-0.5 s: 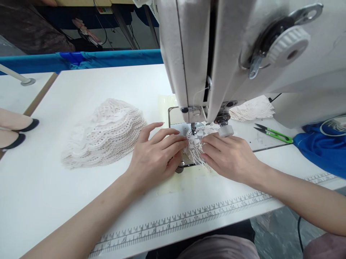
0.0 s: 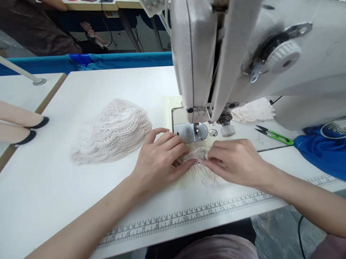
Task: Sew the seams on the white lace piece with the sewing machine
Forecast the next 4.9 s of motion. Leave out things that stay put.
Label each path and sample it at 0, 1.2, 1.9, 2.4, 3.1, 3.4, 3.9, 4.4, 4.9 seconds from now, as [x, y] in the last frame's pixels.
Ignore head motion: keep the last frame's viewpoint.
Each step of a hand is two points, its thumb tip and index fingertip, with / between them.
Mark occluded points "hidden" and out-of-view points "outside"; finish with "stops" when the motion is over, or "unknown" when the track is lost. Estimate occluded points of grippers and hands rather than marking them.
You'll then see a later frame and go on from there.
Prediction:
white lace piece: [200, 165] [206, 180] [208, 200] [206, 248] outside outside outside outside outside
left hand: [194, 158]/[188, 154] [201, 160]/[202, 151] [208, 180]/[197, 188] [208, 233]/[187, 249] outside outside outside/[192, 255] outside outside
right hand: [205, 158]/[212, 160] [210, 150]/[208, 150] [212, 172]/[216, 174] [220, 255]/[211, 219] outside outside outside outside outside

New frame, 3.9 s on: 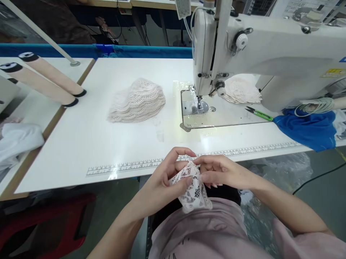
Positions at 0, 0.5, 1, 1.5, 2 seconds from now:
white lace piece: [192, 187] [190, 178] [192, 180] [193, 182] [189, 182]
left hand: [197, 174]/[194, 158] [189, 178]/[191, 179] [187, 176]/[196, 175] [188, 178]/[194, 178] [188, 177]/[192, 178]
right hand: [197, 181]/[192, 172] [206, 171]/[208, 171] [208, 174]/[204, 175] [200, 175]/[195, 169] [199, 175]/[197, 174]

